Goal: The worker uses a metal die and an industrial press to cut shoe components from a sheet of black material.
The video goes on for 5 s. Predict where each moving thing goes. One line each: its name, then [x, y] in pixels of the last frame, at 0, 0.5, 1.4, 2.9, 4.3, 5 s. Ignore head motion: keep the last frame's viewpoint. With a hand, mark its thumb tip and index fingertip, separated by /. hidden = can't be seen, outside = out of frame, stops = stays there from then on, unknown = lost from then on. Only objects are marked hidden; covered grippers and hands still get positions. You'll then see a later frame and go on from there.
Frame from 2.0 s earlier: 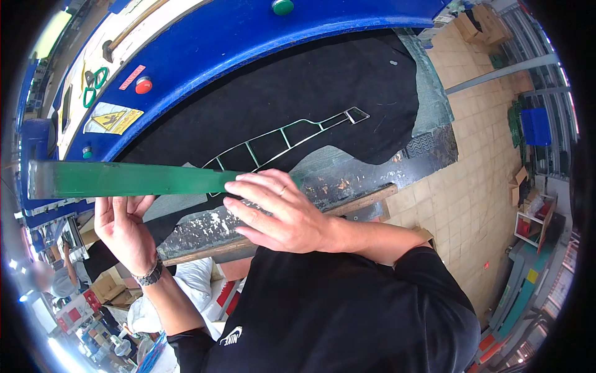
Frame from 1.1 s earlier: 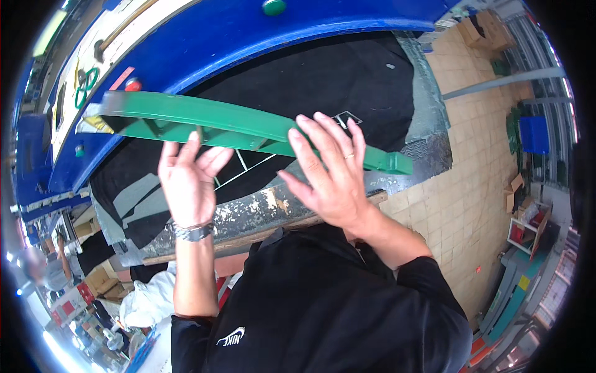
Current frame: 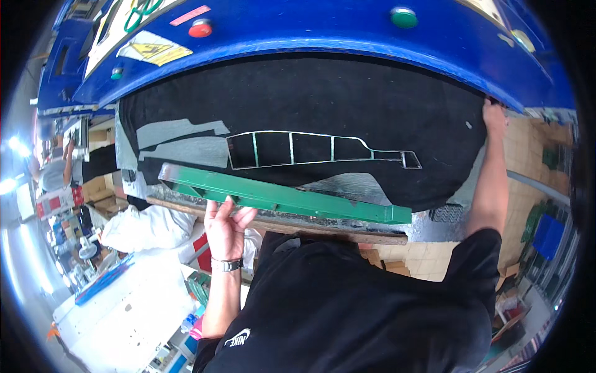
green metal cutting die: [279, 198] [293, 191] [285, 206] [302, 96] [306, 92] [310, 90]
large black material sheet: [312, 103] [344, 89] stops
left hand: [228, 199]/[225, 185] [253, 196]/[246, 180] [230, 224]/[238, 220] [226, 126]/[232, 109] [230, 126]/[221, 110] [227, 115]/[232, 77]
right hand: [485, 97]/[495, 101] [324, 228]/[323, 194] [312, 223]/[300, 197] [344, 107]/[328, 78] [392, 95]/[404, 78] [351, 146]/[359, 132]

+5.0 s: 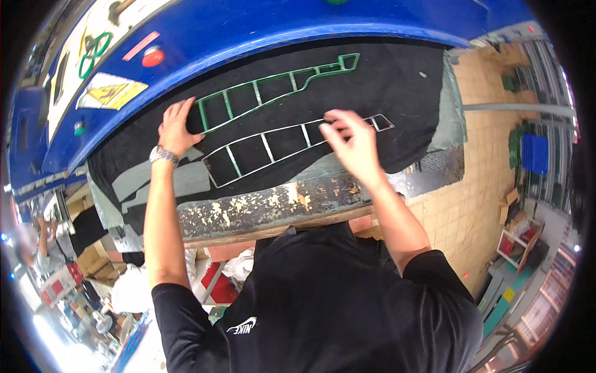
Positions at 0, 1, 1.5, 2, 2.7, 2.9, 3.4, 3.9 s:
green metal cutting die: [270, 90] [389, 158] [370, 96] [349, 93] [356, 91] stops
left hand: [198, 137]/[194, 99] [252, 228]/[246, 214] [233, 162]/[225, 140] [270, 130]/[263, 114] [265, 121]/[256, 118] stops
right hand: [325, 127]/[328, 113] [407, 152]/[398, 135] [417, 119]/[404, 82] [386, 104]/[363, 74] [426, 113]/[436, 98] [424, 110]/[433, 97] stops

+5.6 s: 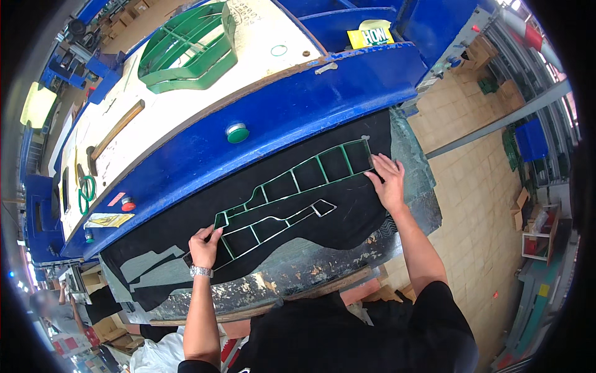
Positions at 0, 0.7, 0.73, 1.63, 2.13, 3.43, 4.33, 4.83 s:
green metal cutting die: [291, 182] [285, 179] [286, 179] [287, 176] [285, 179] hidden hidden [302, 237]
worn sliding press table: [284, 275] [284, 275] [284, 275] [284, 275] [284, 275] [247, 230] [213, 201] [227, 243]
left hand: [221, 230]/[214, 226] [218, 230]/[212, 227] [218, 230]/[212, 228] [217, 228]/[211, 227] [218, 230]/[211, 229] [265, 286]/[259, 278] [262, 242]/[252, 234] [269, 281]/[264, 275]
right hand: [368, 174]/[373, 160] [368, 170]/[368, 159] [368, 169]/[368, 158] [364, 162]/[370, 149] [365, 162]/[370, 151] [281, 204]/[289, 200] [322, 227]/[322, 215] [320, 261]/[319, 251]

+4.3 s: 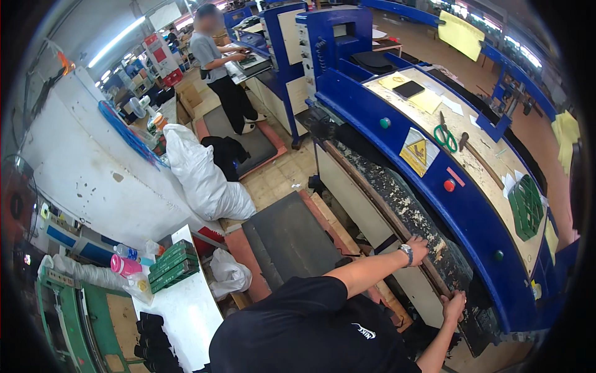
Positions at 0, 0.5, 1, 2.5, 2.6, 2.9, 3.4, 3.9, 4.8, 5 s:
green metal cutting die: hidden [451, 287] [451, 287] [451, 287] [451, 287] [451, 287] [451, 287] [433, 277] [455, 263] [462, 256]
silver-edged metal cutting die: [431, 259] [431, 259] [405, 269] [367, 285] stops
worn sliding press table: [410, 213] [380, 232] [346, 264] stops
long black cut shoe piece: hidden hidden hidden [373, 258] [370, 258] [352, 245] [328, 237] [332, 230] stops
left hand: [419, 264]/[422, 254] [394, 280]/[396, 274] [406, 232]/[405, 228] [390, 267]/[401, 261] [384, 260]/[396, 254] [323, 228]/[332, 217] [299, 244]/[298, 243] [290, 240]/[289, 236] [404, 274]/[407, 257] [414, 266]/[413, 254]
right hand: [443, 300]/[452, 295] [426, 310]/[433, 305] [411, 286]/[414, 284] [385, 272]/[392, 266] [381, 274]/[387, 271] [399, 274]/[401, 277] [400, 220]/[402, 219] [432, 280]/[445, 261] [454, 285]/[467, 265] [462, 287]/[477, 267]

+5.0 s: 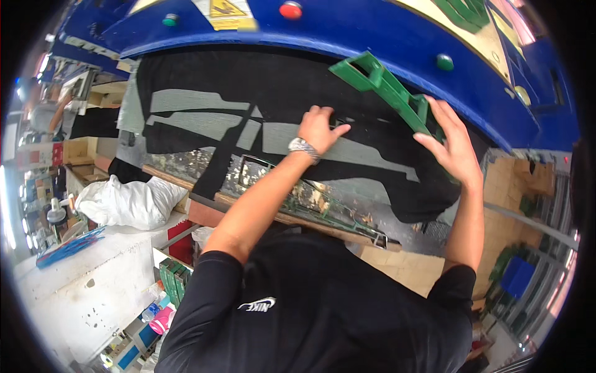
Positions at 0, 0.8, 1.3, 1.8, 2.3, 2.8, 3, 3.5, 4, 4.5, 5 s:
green metal cutting die: [396, 96] [399, 112] [381, 119] [339, 139] [339, 139] [339, 139] [339, 139] hidden hidden hidden hidden
long black cut shoe piece: [222, 159] [222, 159] [222, 159] [222, 159] [222, 159] [251, 171] [276, 147] [264, 146] [201, 172] [162, 184] [164, 172]
long black cut shoe piece: [377, 133] [384, 166] [238, 186] [160, 167] [213, 172] [242, 173] [272, 149] [256, 150] [188, 180] [150, 193] [149, 181]
left hand: [345, 131]/[336, 118] [348, 162]/[339, 149] [281, 156]/[272, 135] [215, 206]/[221, 191] [207, 211]/[211, 209] [231, 203]/[236, 201] [231, 201]/[229, 190] [220, 187]/[218, 174] [206, 171]/[200, 151] [203, 175]/[208, 157] [221, 181]/[229, 171]
right hand: [421, 138]/[429, 101] [418, 133]/[425, 107] [291, 157]/[295, 149] [173, 71]/[182, 65] [285, 109]/[291, 118] [308, 100]/[312, 88] [310, 94]/[315, 83] [315, 86]/[318, 76] [199, 111]/[194, 108] [134, 176]/[122, 173] [113, 151]/[101, 151]

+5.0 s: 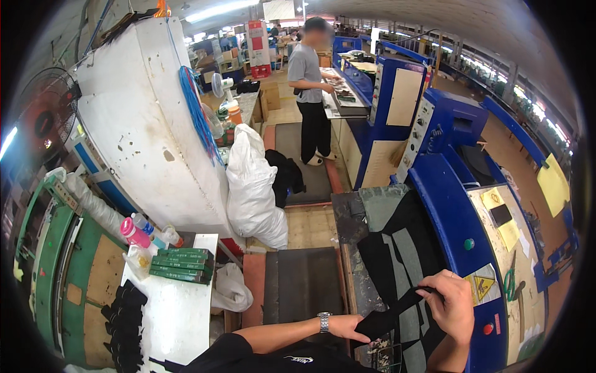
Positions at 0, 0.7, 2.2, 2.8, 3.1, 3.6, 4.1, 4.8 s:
long black cut shoe piece: [386, 318] [327, 326] [181, 365] [190, 353] [186, 353] [186, 353] [186, 353] hidden
long black cut shoe piece: [386, 318] [328, 325] [182, 365] [190, 353] [186, 353] [186, 353] [186, 353] hidden
left hand: [367, 341]/[371, 339] [316, 348]/[314, 345] outside [229, 360]/[234, 358] [234, 367]/[243, 363] outside outside/[225, 371] [343, 347]/[345, 344]
right hand: [421, 292]/[424, 284] [370, 271]/[370, 266] [149, 346]/[148, 343] [160, 337]/[159, 335] [160, 341]/[153, 336] [242, 308]/[242, 300] [335, 356]/[340, 351] outside

